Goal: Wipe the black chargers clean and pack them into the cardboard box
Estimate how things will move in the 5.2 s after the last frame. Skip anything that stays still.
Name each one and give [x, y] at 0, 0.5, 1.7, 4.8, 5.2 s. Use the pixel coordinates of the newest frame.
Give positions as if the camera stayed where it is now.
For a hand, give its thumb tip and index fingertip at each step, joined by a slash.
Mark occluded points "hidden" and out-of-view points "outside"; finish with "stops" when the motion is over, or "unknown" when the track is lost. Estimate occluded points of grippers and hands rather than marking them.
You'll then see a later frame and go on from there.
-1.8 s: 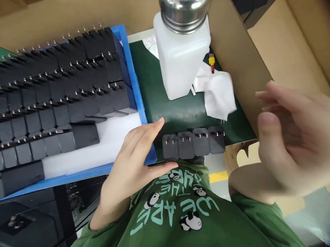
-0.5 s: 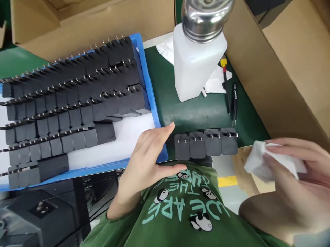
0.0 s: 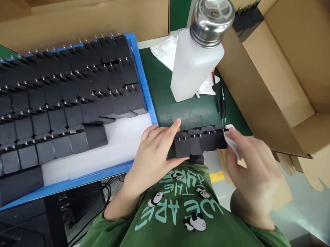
white wiping cloth: [233, 141] [229, 143] [193, 143] [230, 127] [223, 133]
left hand: [186, 154]/[183, 119] [185, 153]/[181, 121] [180, 147]/[178, 121] [221, 150]/[226, 146] [222, 150]/[224, 149]
right hand: [231, 147]/[230, 129] [234, 154]/[236, 137] [198, 159]/[186, 146] [241, 131]/[232, 124] [238, 143]/[225, 128]

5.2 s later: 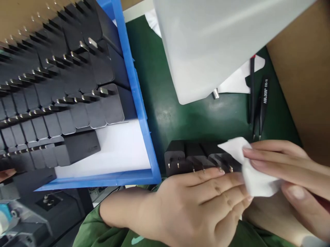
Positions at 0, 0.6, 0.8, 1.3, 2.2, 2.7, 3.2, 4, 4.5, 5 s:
white wiping cloth: [251, 168] [195, 173] [211, 161] [204, 165] [173, 158] [214, 153] [270, 169] [195, 156] [197, 128] [197, 128]
first pair of black chargers: [222, 158] [222, 158] [222, 158] [222, 158] [222, 158] [222, 158] [222, 158] [222, 158] [222, 158] [232, 173]
second pair of black chargers: [186, 158] [186, 158] [186, 158] [186, 158] [186, 158] [186, 158] [186, 158] [186, 158] [186, 158] [186, 167]
left hand: [243, 201]/[248, 195] [238, 208]/[248, 194] [236, 214]/[252, 196] [193, 183]/[175, 152] [207, 209]/[227, 196] [207, 207]/[226, 197] [237, 222]/[256, 205] [231, 214]/[253, 200] outside [194, 184]/[193, 157]
right hand: [277, 188]/[257, 163] [204, 176]/[180, 162] [205, 163]/[194, 151] [200, 171]/[204, 165] [165, 157]/[188, 155] [199, 153]/[210, 150] [255, 171]/[256, 155] [181, 151]/[224, 141] [289, 155]/[263, 113] [213, 191]/[219, 159]

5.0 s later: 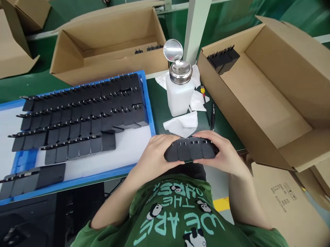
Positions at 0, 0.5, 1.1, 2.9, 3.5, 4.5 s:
first pair of black chargers: [202, 148] [205, 158] [201, 150] [200, 168] [296, 66] [244, 49]
second pair of black chargers: [178, 151] [178, 159] [184, 152] [153, 178] [170, 162] [175, 145]
left hand: [183, 161]/[181, 141] [185, 166]/[185, 147] [181, 155]/[186, 137] [108, 205]/[149, 149] [161, 186]/[161, 141] [190, 158]/[171, 133]
right hand: [194, 161]/[194, 139] [196, 169]/[196, 145] [189, 165]/[193, 137] [218, 154]/[191, 138] [300, 64]/[312, 44] [238, 50]/[243, 41]

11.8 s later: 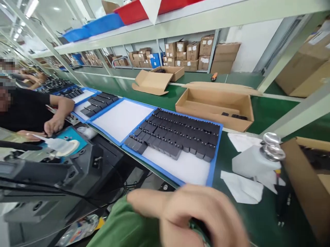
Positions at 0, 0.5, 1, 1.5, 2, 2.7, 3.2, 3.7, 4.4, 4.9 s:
white wiping cloth: [242, 187] [242, 187] [242, 187] [242, 187] [242, 187] [242, 187] [242, 187] [242, 187] [243, 186] [274, 195]
row of four black chargers: [168, 149] [168, 149] [168, 149] [165, 147] [163, 148] [256, 225] [248, 216] [250, 219] stops

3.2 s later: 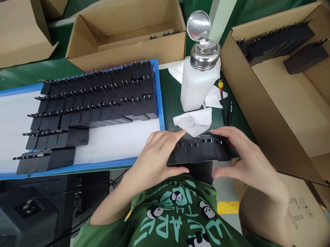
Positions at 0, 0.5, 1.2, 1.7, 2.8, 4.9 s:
white wiping cloth: [193, 121] [193, 122] [193, 122] [211, 122] [221, 153] [303, 150]
left hand: [188, 170]/[187, 134] [178, 170]/[167, 136] [165, 163]/[160, 141] [195, 140]/[185, 111] [195, 166]/[195, 127] [220, 189]/[232, 177]

